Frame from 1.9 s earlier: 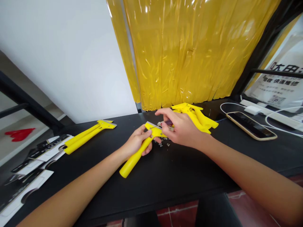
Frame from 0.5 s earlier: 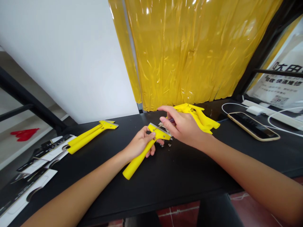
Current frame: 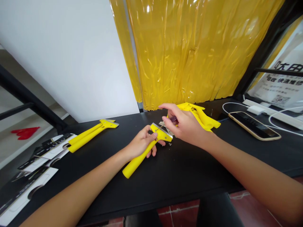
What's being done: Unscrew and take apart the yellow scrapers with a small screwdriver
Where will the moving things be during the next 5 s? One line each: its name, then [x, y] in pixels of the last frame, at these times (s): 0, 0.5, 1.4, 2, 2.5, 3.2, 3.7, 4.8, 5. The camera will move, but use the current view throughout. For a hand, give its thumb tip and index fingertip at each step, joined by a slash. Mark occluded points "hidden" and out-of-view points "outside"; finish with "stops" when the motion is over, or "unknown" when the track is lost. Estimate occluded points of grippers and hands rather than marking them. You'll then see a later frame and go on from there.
yellow scraper: [144, 152] [144, 153] [145, 152] [138, 143] [141, 137] [141, 140] stops
small screwdriver: [171, 120] [171, 122] [171, 122] [181, 98] hidden hidden hidden hidden hidden
yellow scraper clamp plate: hidden hidden hidden [153, 122] [157, 129] [159, 135] [159, 136] [172, 118] [172, 121]
metal scraper blade: [163, 129] [163, 130] [162, 129] [154, 118] [161, 128] [163, 133] stops
left hand: [160, 133]/[156, 133] [160, 133]/[157, 133] [160, 132]/[157, 132] [151, 123]/[150, 123] [153, 136]/[155, 133] [155, 140]/[154, 135] [156, 140]/[153, 136] [156, 140]/[158, 134] [155, 139]/[158, 135]
right hand: [164, 120]/[159, 109] [164, 123]/[158, 110] [164, 121]/[159, 111] [186, 99]/[179, 101] [160, 140]/[156, 118] [162, 148]/[153, 123] [164, 147]/[153, 124] [172, 130]/[165, 109] [175, 130]/[167, 117]

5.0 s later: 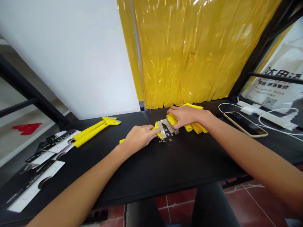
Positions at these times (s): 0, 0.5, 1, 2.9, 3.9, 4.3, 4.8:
yellow scraper: [142, 135] [140, 133] [139, 133] [208, 115] stops
yellow scraper: [95, 132] [95, 132] [95, 132] [95, 132] [128, 135] [134, 141] [133, 142]
metal scraper blade: [162, 130] [160, 125] [169, 125] hidden hidden hidden hidden
left hand: [156, 135]/[159, 131] [155, 132]/[157, 127] [151, 131]/[150, 126] [123, 166]/[128, 144] [143, 124]/[133, 128] [147, 126]/[146, 135] [148, 126]/[146, 135]
right hand: [175, 127]/[167, 115] [161, 124]/[169, 129] [169, 119]/[172, 122] [196, 101]/[197, 102] [173, 114]/[171, 113] [170, 120]/[166, 118] [168, 120]/[165, 119]

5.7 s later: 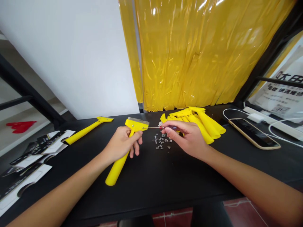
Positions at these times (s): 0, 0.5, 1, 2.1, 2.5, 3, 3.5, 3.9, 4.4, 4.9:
small screwdriver: [164, 128] [157, 134] [157, 136] [161, 140] [163, 136] [174, 121] [175, 124] [174, 127] [174, 128] [174, 131]
yellow scraper: [125, 152] [132, 139] [125, 158] [130, 159] [130, 158] [143, 150] [144, 155] [145, 157] stops
left hand: [145, 132]/[140, 144] [139, 136]/[144, 122] [146, 135]/[139, 148] [152, 141]/[146, 157] [152, 138]/[146, 156] [159, 127]/[156, 146] [160, 129]/[157, 145] [161, 131]/[159, 147] stops
right hand: [167, 130]/[162, 127] [159, 134]/[168, 147] [160, 139]/[164, 141] [165, 138]/[155, 130] [165, 138]/[155, 130] [168, 119]/[162, 113] [178, 112]/[173, 110] [173, 120]/[170, 118] [174, 121]/[169, 115] [171, 126]/[167, 115]

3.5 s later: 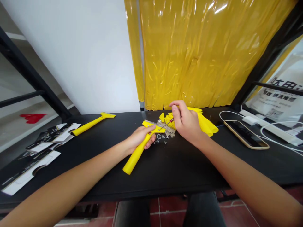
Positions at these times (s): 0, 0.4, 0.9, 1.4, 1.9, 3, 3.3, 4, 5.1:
yellow scraper: [142, 146] [142, 148] [142, 148] [142, 149] [142, 149] [142, 149] [142, 148] [146, 151] [141, 148]
left hand: [157, 126]/[154, 140] [158, 127]/[155, 141] [158, 127]/[156, 142] [157, 127]/[155, 141] [158, 127]/[155, 142] [158, 129]/[155, 141] [155, 129]/[157, 137] [161, 132]/[161, 135] [158, 133]/[160, 145]
right hand: [173, 111]/[170, 108] [169, 117]/[166, 116] [169, 118]/[166, 113] [167, 123]/[163, 113] [166, 120]/[164, 118] [166, 121]/[163, 117] [169, 114]/[170, 117] [166, 119]/[167, 122] [168, 122]/[169, 121]

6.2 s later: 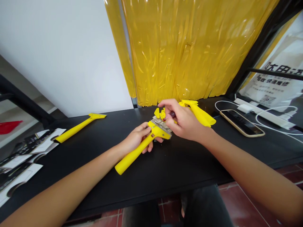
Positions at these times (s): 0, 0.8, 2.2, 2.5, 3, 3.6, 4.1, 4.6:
small screwdriver: [165, 119] [165, 118] [163, 117] [163, 119] [164, 118] [165, 115] [161, 112] [170, 101]
right hand: [166, 118]/[159, 109] [165, 118]/[159, 111] [163, 121]/[155, 110] [165, 119]/[156, 108] [164, 115]/[160, 101] [162, 110]/[166, 95] [163, 109]/[165, 105] [168, 106]/[164, 103]

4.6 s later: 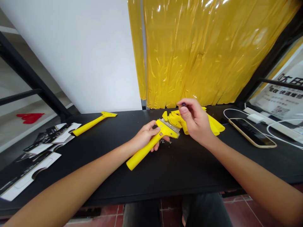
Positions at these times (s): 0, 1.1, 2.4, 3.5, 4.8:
right hand: [180, 110]/[177, 106] [172, 118]/[169, 117] [165, 127]/[162, 126] stops

